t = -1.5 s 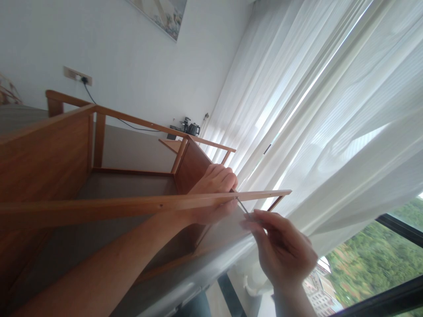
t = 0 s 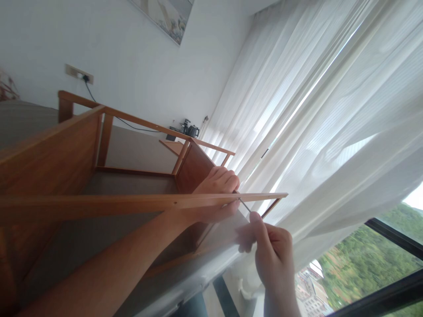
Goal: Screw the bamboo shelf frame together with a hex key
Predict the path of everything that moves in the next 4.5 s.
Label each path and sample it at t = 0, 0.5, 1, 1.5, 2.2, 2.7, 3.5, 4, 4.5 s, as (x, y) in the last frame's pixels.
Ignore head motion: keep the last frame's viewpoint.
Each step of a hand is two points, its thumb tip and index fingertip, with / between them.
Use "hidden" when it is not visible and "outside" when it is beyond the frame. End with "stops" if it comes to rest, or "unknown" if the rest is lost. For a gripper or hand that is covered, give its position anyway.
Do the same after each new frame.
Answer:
bamboo shelf frame: (153, 203) (154, 203) (157, 202) (154, 189) (175, 161) (184, 182) (200, 177) (224, 164) (212, 164)
small metal hex key: (247, 207) (246, 207) (263, 232) (250, 267) (247, 303) (213, 289) (212, 309) (266, 263) (252, 243)
left hand: (236, 199)/(232, 197) (236, 200)/(232, 197) (236, 205)/(240, 190) (194, 250)/(193, 225) (188, 256)/(180, 254) (179, 266)/(171, 271) (199, 261)/(196, 257) (229, 237)/(232, 222) (239, 240)/(233, 236)
right hand: (250, 215)/(236, 242) (250, 215)/(237, 235) (269, 245)/(255, 237) (251, 280)/(243, 273) (251, 313)/(242, 298) (213, 302)/(205, 308) (219, 309)/(208, 307) (270, 273)/(267, 268) (260, 248)/(255, 244)

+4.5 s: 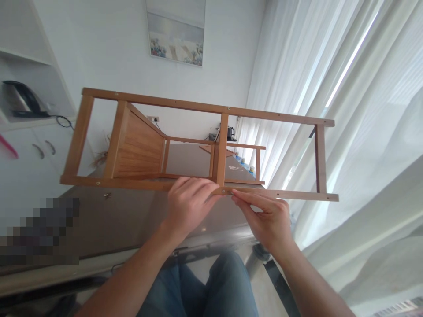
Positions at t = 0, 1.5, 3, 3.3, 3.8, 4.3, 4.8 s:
bamboo shelf frame: (198, 145) (192, 148) (196, 153) (207, 161) (209, 176) stops
small metal hex key: (231, 193) (226, 200) (236, 209) (233, 222) (229, 240) stops
left hand: (222, 192)/(218, 189) (221, 196)/(217, 195) (228, 205)/(221, 203) (227, 220)/(217, 225) (222, 233)/(219, 241) (222, 233)/(221, 236) (216, 234)/(215, 235)
right hand: (239, 198)/(232, 193) (233, 203)/(226, 200) (239, 214)/(237, 212) (236, 228)/(234, 228) (234, 244)/(232, 246) stops

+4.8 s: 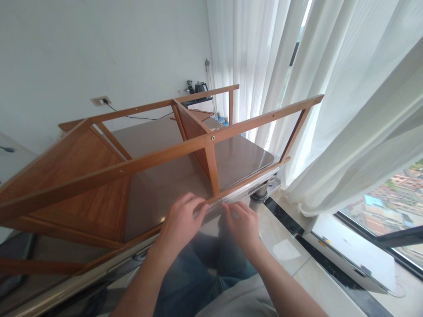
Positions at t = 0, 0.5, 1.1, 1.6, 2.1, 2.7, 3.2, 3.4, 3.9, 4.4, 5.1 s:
left hand: (206, 204)/(206, 205) (202, 203)/(200, 211) stops
right hand: (226, 204)/(224, 208) (226, 202)/(224, 207) (225, 200)/(226, 212) (223, 199)/(227, 214) (223, 199)/(228, 216) (223, 199)/(228, 218) (223, 200)/(225, 214) (224, 201)/(222, 205) (225, 204)/(220, 202) (229, 202)/(223, 201) (230, 198)/(224, 199)

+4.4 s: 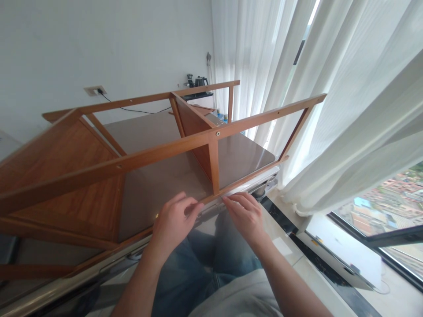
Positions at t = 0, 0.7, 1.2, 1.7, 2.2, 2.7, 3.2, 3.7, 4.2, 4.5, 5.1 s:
bamboo shelf frame: (180, 146) (180, 146) (177, 147) (169, 148) (167, 146) stops
right hand: (228, 203)/(222, 201) (229, 199)/(223, 199) (227, 202)/(226, 204) (226, 204)/(225, 204) (224, 202)/(227, 202) (224, 205)/(223, 204) (227, 201)/(219, 199) (227, 199)/(223, 194) stops

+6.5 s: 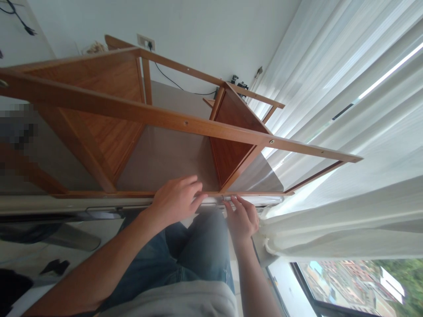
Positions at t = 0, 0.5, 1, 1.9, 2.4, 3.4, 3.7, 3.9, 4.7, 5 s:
small metal hex key: (225, 199) (224, 199) (226, 199) (226, 218) (224, 214) (225, 202) stops
right hand: (228, 201)/(232, 199) (228, 202)/(230, 199) (236, 205)/(227, 202) (225, 223)/(222, 221) (229, 220)/(225, 219) (235, 210)/(223, 206) (237, 207)/(224, 204) (234, 206)/(226, 204) (230, 207)/(230, 200) (230, 205)/(231, 201)

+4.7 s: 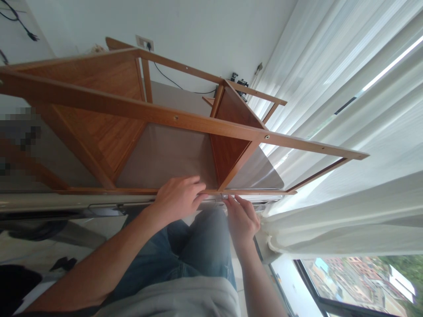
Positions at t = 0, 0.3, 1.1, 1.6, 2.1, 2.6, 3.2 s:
left hand: (205, 194)/(195, 197) (204, 193)/(196, 197) (204, 194)/(196, 197) (205, 195)/(197, 197) (205, 194)/(205, 194) stops

